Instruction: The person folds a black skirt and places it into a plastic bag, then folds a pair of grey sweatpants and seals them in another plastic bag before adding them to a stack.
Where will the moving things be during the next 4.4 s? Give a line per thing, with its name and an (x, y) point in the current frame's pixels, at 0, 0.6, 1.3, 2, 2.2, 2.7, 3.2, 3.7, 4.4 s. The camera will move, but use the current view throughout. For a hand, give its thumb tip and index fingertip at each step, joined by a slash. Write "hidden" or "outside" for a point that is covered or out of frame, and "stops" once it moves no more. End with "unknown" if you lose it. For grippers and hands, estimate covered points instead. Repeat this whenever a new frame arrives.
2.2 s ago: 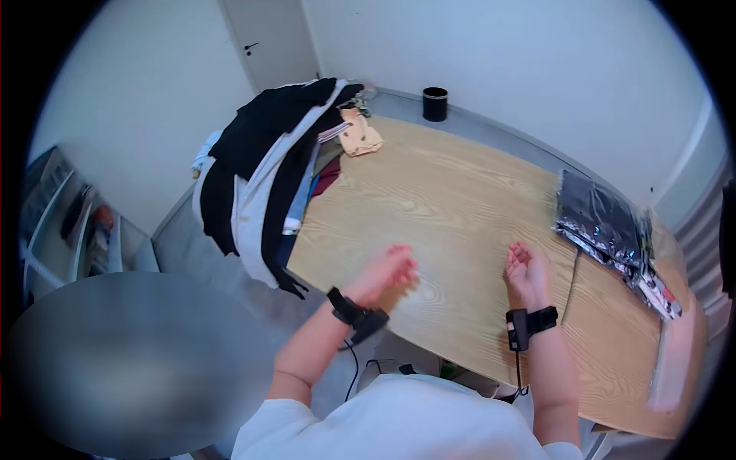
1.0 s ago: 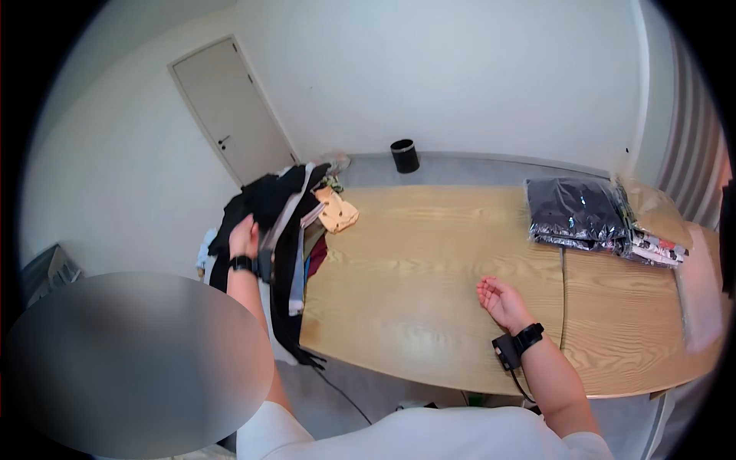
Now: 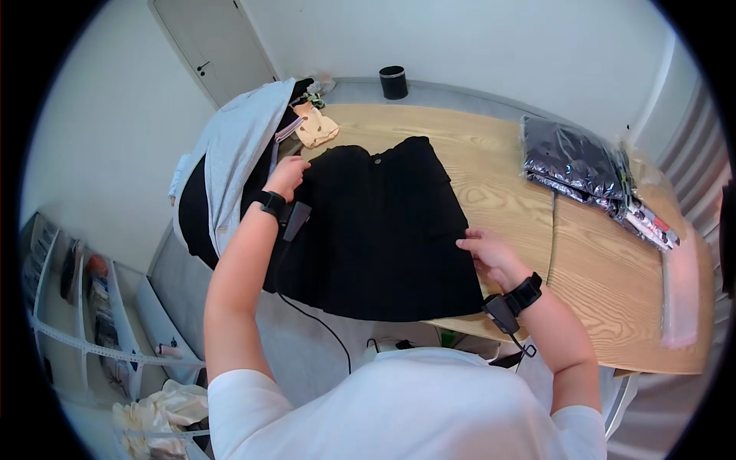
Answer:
black skirt: (377, 236) (419, 254) (557, 288) outside outside (586, 458) (618, 434) (586, 447) (603, 445)
left hand: (309, 160)/(307, 156) (371, 163)/(355, 167) (489, 189)/(501, 140) (623, 419)/(639, 401) (629, 415)/(637, 400) (618, 411)/(617, 407) (636, 429)/(643, 417) (622, 440)/(634, 426) (631, 434)/(655, 419)
right hand: (458, 239)/(459, 235) (491, 193)/(497, 194) (691, 268)/(681, 243) unknown

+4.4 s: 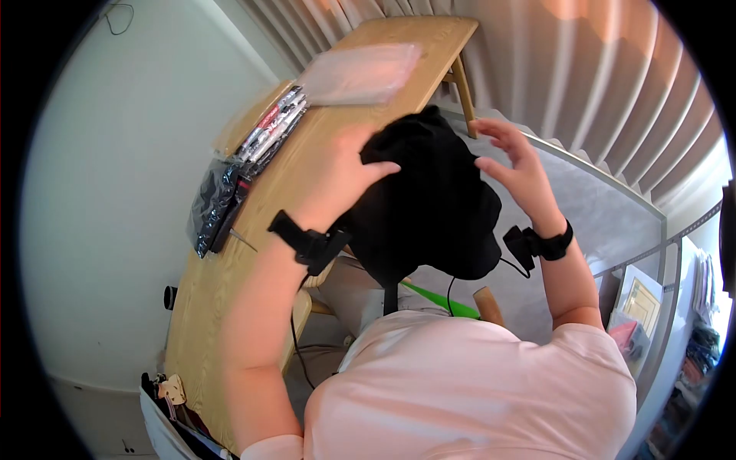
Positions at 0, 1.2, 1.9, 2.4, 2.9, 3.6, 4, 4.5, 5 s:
black skirt: (425, 201) (254, 318) (251, 334) (220, 338) (251, 306) (253, 298) stops
left hand: (395, 165)/(383, 126) (210, 374)/(217, 375) (214, 388)/(226, 391) (176, 370)/(177, 358) (224, 307)/(225, 298) (253, 342)/(238, 317) (256, 338)/(237, 312) (257, 329)/(238, 305) (259, 329)/(239, 306)
right hand: (482, 152)/(481, 123) (285, 317)/(261, 301) (218, 331)/(207, 308) (242, 362)/(230, 346) (228, 269)/(240, 290) (240, 281)/(246, 266) (311, 104)/(321, 95) (354, 87)/(358, 89) (330, 89)/(332, 77)

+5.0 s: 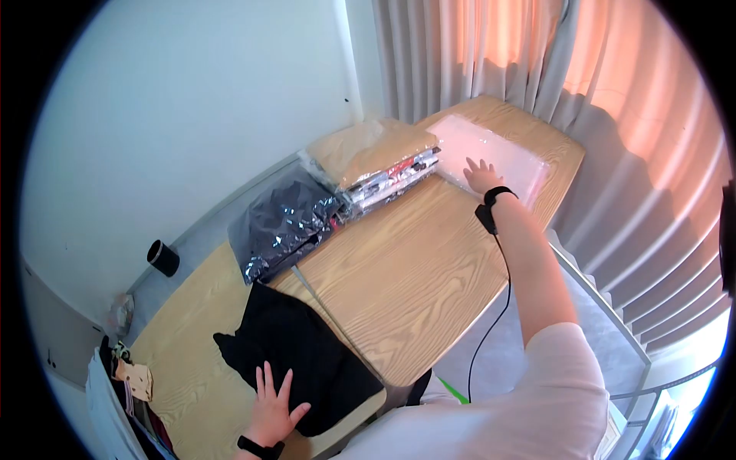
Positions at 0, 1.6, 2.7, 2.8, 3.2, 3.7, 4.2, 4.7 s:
black skirt: (299, 356) (299, 356) (299, 356) (299, 356) (300, 355) (301, 364) (354, 263) (360, 339)
clear plastic bag: (485, 159) (484, 158) (226, 405) (233, 397) (236, 423) (234, 419) (234, 379) (222, 374)
left hand: (309, 406)/(289, 372) (308, 405)/(287, 370) (228, 424)/(221, 409) (230, 434)/(217, 417) outside/(199, 455) outside/(201, 451) (202, 413)/(183, 400) (260, 411)/(243, 390)
right hand: (463, 169)/(467, 156) (489, 152)/(488, 153) (247, 413)/(238, 398) (253, 351)/(249, 340) (286, 331)/(295, 328) (304, 347)/(294, 342) (403, 270)/(393, 241) (376, 318)/(367, 316)

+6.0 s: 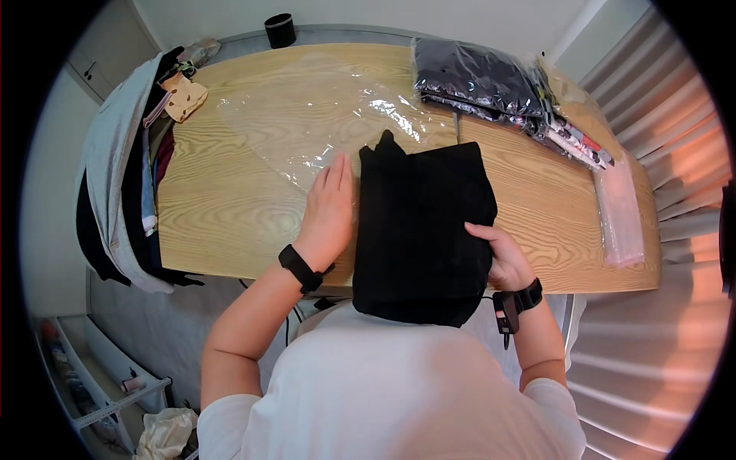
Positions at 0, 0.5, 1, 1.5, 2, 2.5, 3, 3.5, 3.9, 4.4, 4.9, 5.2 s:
black skirt: (421, 230) (408, 207) (399, 186) (399, 185) (387, 190) (387, 172) (383, 170) (363, 173) (358, 176) (344, 182) (345, 170) (341, 171)
clear plastic bag: (328, 124) (313, 125) (321, 112) (318, 113) (317, 114) (315, 117) (304, 120) (299, 123) (297, 122) (288, 121) (286, 112) (288, 112)
left hand: (339, 198)/(345, 156) (320, 208)/(333, 161) (303, 201)/(297, 191) (306, 202)/(302, 207) (307, 206)/(305, 210) (311, 204)/(309, 211) (315, 210)/(309, 218) (300, 212)/(296, 223) (299, 213)/(294, 219) (281, 221)/(272, 209) (334, 243)/(336, 207) (335, 243)/(337, 207)
right hand: (468, 222)/(452, 215) (455, 192)/(440, 189) (442, 179)/(429, 175) (436, 180)/(427, 175) (390, 235)/(409, 179) (378, 204)/(346, 177) (355, 209)/(327, 179) (424, 165)/(439, 146) (415, 165)/(409, 163) (384, 218)/(382, 222) (365, 168)/(354, 140) (396, 139)/(399, 127)

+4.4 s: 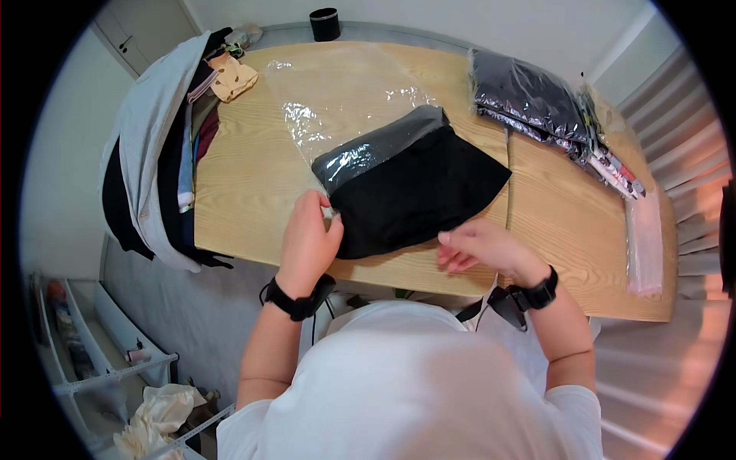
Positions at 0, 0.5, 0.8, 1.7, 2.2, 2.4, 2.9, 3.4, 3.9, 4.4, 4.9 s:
black skirt: (407, 184) (409, 173) (405, 173) (410, 178) (391, 173) (392, 175) (389, 172) (377, 164) (363, 144) (404, 161) (406, 156)
clear plastic bag: (351, 115) (351, 107) (354, 107) (354, 115) (352, 110) (351, 112) (354, 107) (355, 98) (339, 91) (377, 95) (381, 90)
left hand: (337, 215)/(329, 202) (390, 243)/(397, 208) (390, 243)/(398, 208) (389, 244)/(397, 208) (424, 277)/(432, 246) (430, 243)/(415, 197) (414, 232)/(396, 218) (395, 214)/(387, 200) (387, 215)/(363, 202) (377, 225)/(372, 211) (337, 160)/(332, 167)
right hand: (442, 225)/(437, 228) (425, 173)/(417, 144) (457, 149)/(460, 137) (471, 217)/(461, 214) (437, 149)/(434, 147) (430, 152)/(427, 151) (425, 185)/(419, 182) (404, 180)/(397, 183) (383, 158)/(376, 170) (433, 181)/(425, 189) (381, 173)/(373, 183)

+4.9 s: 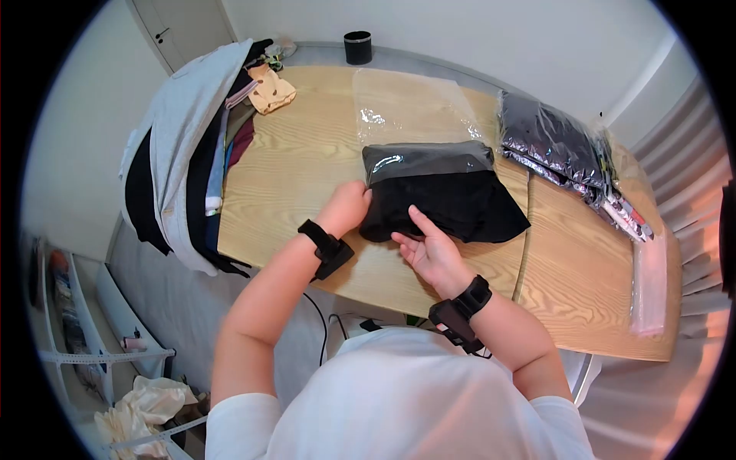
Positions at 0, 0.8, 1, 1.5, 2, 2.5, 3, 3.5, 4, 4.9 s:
black skirt: (437, 192) (422, 168) (413, 178) (376, 218) (368, 214) (357, 204) (336, 196) (339, 200) (339, 178) (325, 157)
clear plastic bag: (420, 127) (378, 132) (371, 132) (357, 157) (357, 155) (348, 150) (332, 148) (334, 153) (333, 164) (322, 181)
left hand: (370, 189)/(365, 194) (373, 217)/(369, 217) (333, 222)/(335, 219) (328, 260)/(325, 238) (379, 262)/(397, 227) (342, 244)/(349, 223) (317, 277)/(326, 266) (358, 255)/(340, 227) (362, 259)/(340, 224) (364, 300)/(348, 256)
right hand: (414, 206)/(403, 214) (410, 196)/(411, 202) (385, 220)/(376, 228) (439, 215)/(439, 212) (426, 207)/(427, 209) (396, 236)/(389, 213) (355, 216)/(327, 192) (368, 221)/(335, 189) (349, 207)/(330, 175) (336, 193)/(317, 158)

